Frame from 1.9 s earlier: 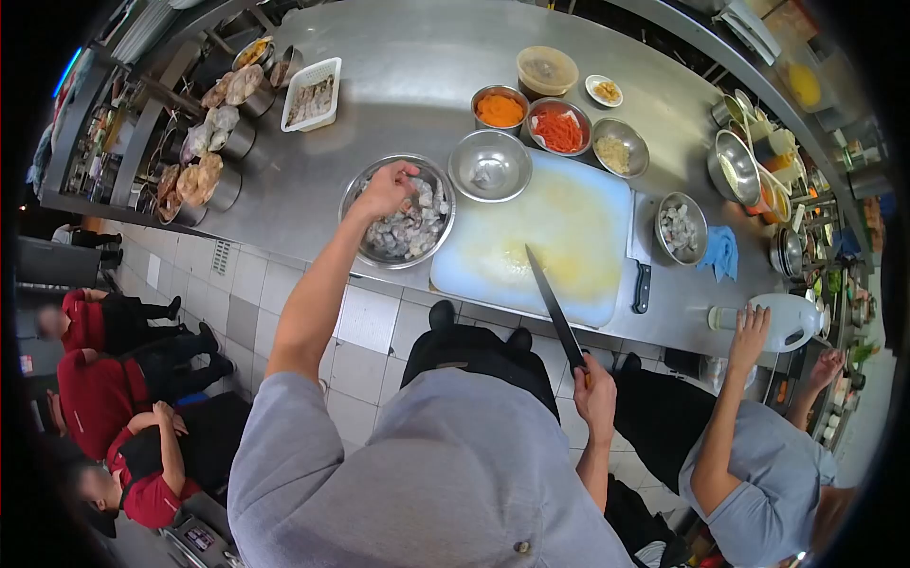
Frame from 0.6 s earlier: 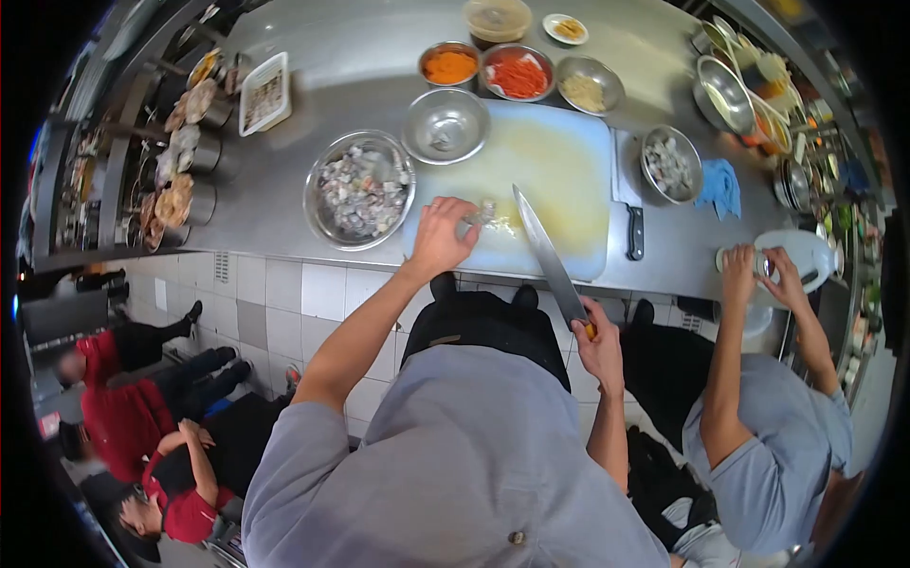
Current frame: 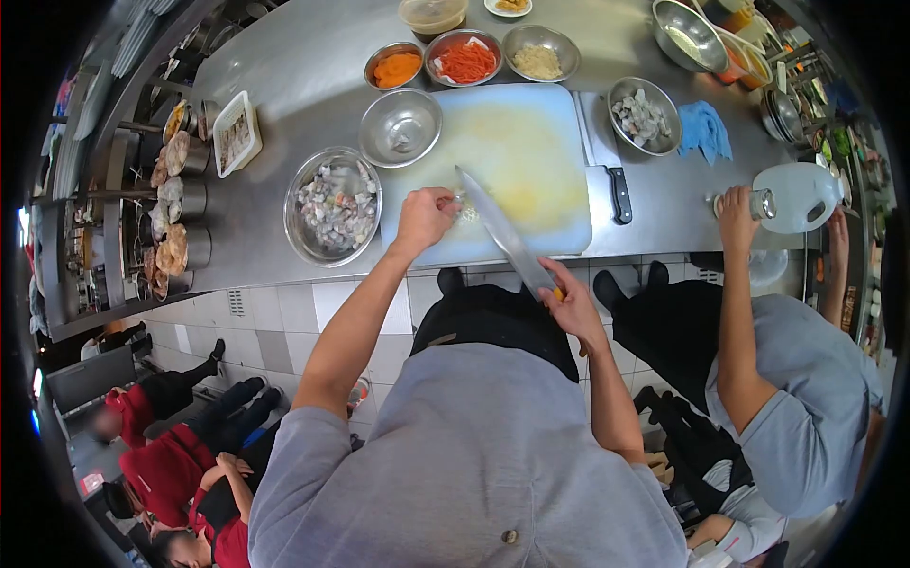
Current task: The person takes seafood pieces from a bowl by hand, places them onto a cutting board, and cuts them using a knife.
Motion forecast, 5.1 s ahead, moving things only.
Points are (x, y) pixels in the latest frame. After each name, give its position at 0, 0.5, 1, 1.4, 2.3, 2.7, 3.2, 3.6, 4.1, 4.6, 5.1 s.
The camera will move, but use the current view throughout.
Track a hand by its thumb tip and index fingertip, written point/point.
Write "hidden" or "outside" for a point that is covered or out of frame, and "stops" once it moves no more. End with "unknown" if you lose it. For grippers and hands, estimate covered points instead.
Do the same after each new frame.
chef's knife with yellow handle: (512, 241) (513, 260) (527, 295) (541, 270) (539, 267) (534, 269) (510, 265) (520, 261) (539, 258) (537, 245) (534, 238)
raw grey shrimp: (458, 200) (455, 205) (454, 200) (450, 200) (450, 202) (447, 203) (442, 209) (442, 209) (442, 209) (442, 209) (449, 205)
left hand: (458, 207)/(451, 199) (457, 206)/(449, 202) (461, 206)/(446, 202) (448, 209)/(441, 204) (445, 209)/(443, 208) (446, 208)/(440, 207) (405, 209)/(407, 213) (388, 130)/(393, 119) (378, 130)/(389, 120) (384, 112)/(387, 105) (461, 201)/(452, 194)
right hand: (540, 293)/(540, 259) (546, 309)/(543, 276) (565, 344)/(559, 312) (572, 324)/(570, 291) (569, 320)/(569, 286) (567, 323)/(566, 289) (549, 317)/(544, 283) (554, 313)/(553, 278) (565, 311)/(568, 288) (568, 299)/(571, 282) (569, 289)/(573, 274)

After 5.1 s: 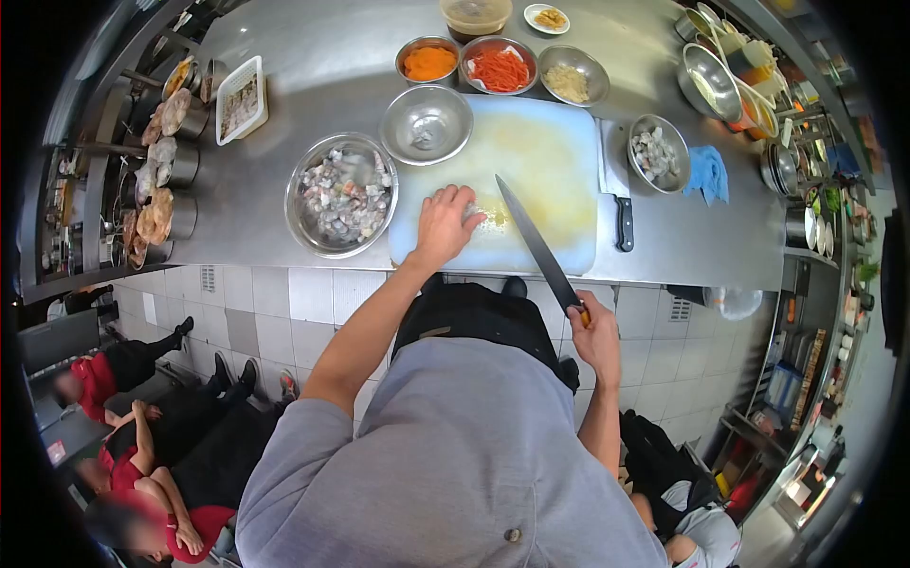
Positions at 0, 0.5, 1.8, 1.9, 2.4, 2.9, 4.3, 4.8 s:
chef's knife with yellow handle: (545, 256) (539, 267) (569, 309) (571, 310) (554, 289) (544, 271) (540, 273) (554, 274)
raw grey shrimp: (466, 212) (459, 219) (623, 166) hidden hidden hidden hidden hidden
raw grey shrimp: hidden hidden hidden hidden hidden hidden (332, 187) (404, 184)
left hand: (479, 210)/(470, 201) (465, 228)/(457, 218) (621, 161)/(614, 153) (650, 141)/(643, 129) (466, 215)/(466, 214) (329, 216)/(327, 204) (346, 193)/(340, 177) (403, 196)/(403, 179)
right hand: (572, 308)/(577, 294) (575, 299)/(570, 282) (596, 343)/(595, 332) (596, 344)/(596, 333) (594, 335)/(595, 323) (589, 316)/(588, 303) (579, 320)/(581, 309) (582, 325)/(584, 313)

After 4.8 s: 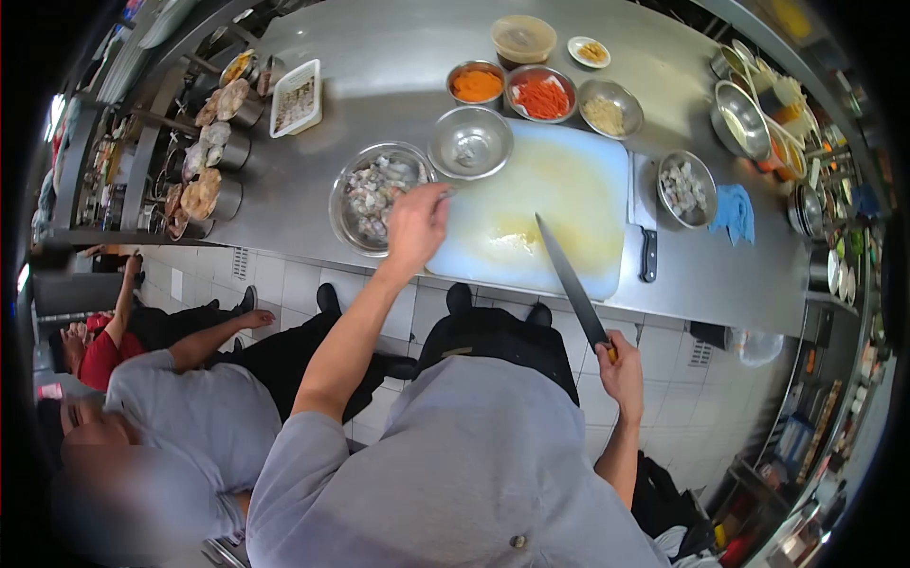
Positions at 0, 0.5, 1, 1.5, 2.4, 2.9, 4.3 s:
chef's knife with yellow handle: (577, 295) (564, 289) (553, 274) (552, 279) (548, 307) (551, 330) (555, 313)
raw grey shrimp: (445, 193) (513, 230) stops
left hand: (443, 204)/(445, 188) (509, 240)/(503, 230) (508, 237)/(501, 224) (506, 238)/(501, 225) (505, 239)/(500, 229) (518, 234)/(503, 223) (506, 229)/(503, 226)
right hand: (599, 347)/(603, 336) (581, 340)/(588, 313) (570, 321)/(575, 292) (574, 327)/(577, 298) (567, 362)/(572, 333) (572, 386)/(577, 355) (579, 366)/(582, 336)

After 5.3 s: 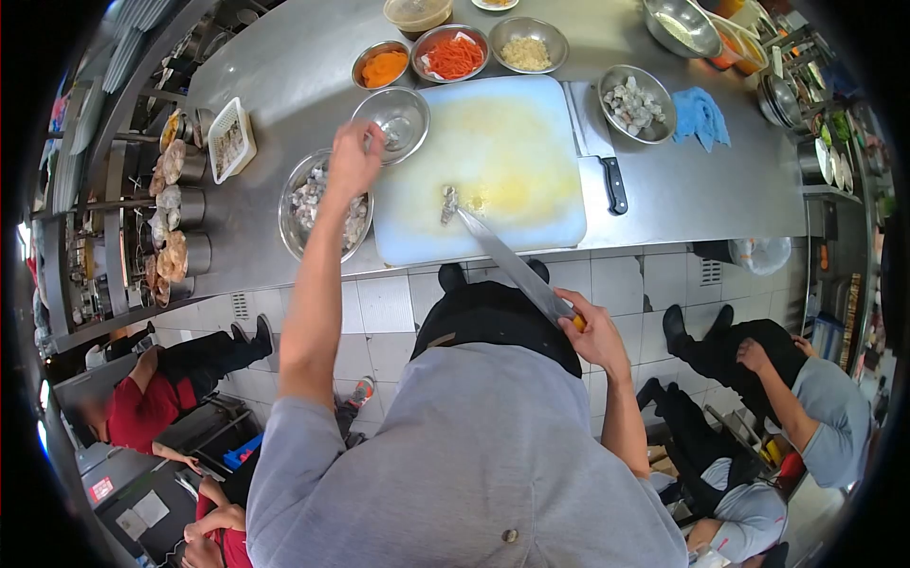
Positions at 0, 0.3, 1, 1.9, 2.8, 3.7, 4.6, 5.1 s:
chef's knife with yellow handle: (522, 274) (533, 277) (535, 269) (519, 270) (522, 267) (522, 265) (521, 254) (512, 266)
raw grey shrimp: (449, 204) (449, 204) (449, 204) (446, 201) (449, 204) (449, 206) (456, 211) (441, 221)
left hand: (379, 135)/(379, 133) (356, 136)/(366, 129) (434, 192)/(431, 190) (444, 218)/(446, 206) (440, 231)/(443, 225) (378, 137)/(379, 131) (463, 223)/(449, 206) (437, 229)/(429, 224)
right hand: (563, 323)/(558, 291) (570, 329)/(567, 297) (572, 322)/(571, 296) (561, 315)/(558, 290) (565, 315)/(562, 288) (567, 313)/(564, 287) (562, 304)/(561, 279) (549, 298)/(540, 278)

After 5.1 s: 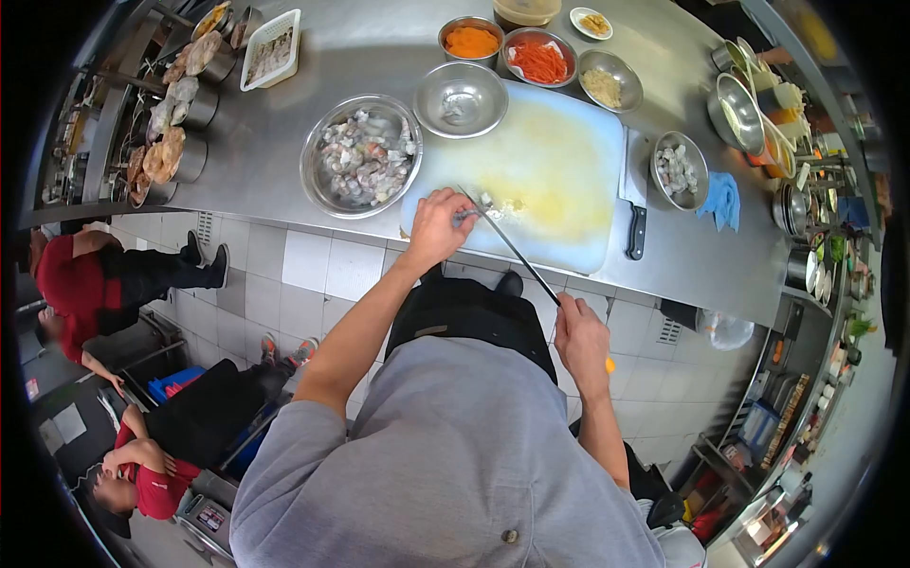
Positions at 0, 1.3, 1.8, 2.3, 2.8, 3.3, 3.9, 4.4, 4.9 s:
chef's knife with yellow handle: (537, 277) (571, 327) (586, 321) (551, 278) (525, 286) (540, 279) (566, 284) (581, 286) (563, 263)
raw grey shrimp: hidden hidden hidden hidden hidden hidden (344, 163) (481, 186) (495, 191)
left hand: (472, 217)/(467, 210) (662, 167)/(659, 151) (576, 212)/(579, 206) (325, 179)/(323, 172) (325, 159)/(332, 146) (331, 161)/(331, 153) (357, 158)/(351, 152) (488, 199)/(475, 191) (493, 203)/(488, 196)
right hand: (563, 316)/(561, 296) (588, 364)/(591, 350) (610, 354)/(610, 343) (593, 327)/(595, 310) (563, 338)/(564, 322) (579, 333)/(581, 319) (607, 331)/(608, 316) (610, 333)/(614, 317) (583, 313)/(587, 285)

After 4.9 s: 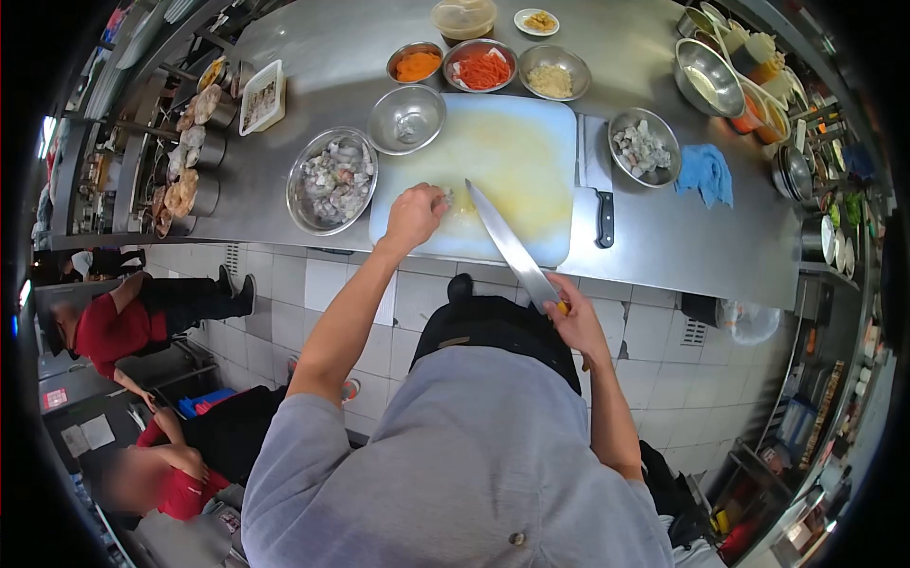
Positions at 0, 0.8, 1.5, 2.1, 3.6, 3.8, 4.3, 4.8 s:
chef's knife with yellow handle: (519, 257) (498, 243) (503, 281) (532, 297) (523, 280) (521, 278) (529, 269) (515, 258)
left hand: (444, 208)/(440, 201) (441, 204)/(437, 198) (440, 203)/(435, 200) (454, 204)/(443, 199) (436, 212)/(439, 207) (433, 209)/(436, 204) (454, 222)/(443, 202) (415, 210)/(411, 205)
right hand: (546, 305)/(548, 277) (522, 286)/(521, 257) (537, 332)/(534, 304) (560, 346)/(561, 316) (554, 328)/(554, 298) (553, 330)/(553, 300) (558, 319)/(562, 300) (551, 293)/(547, 274)

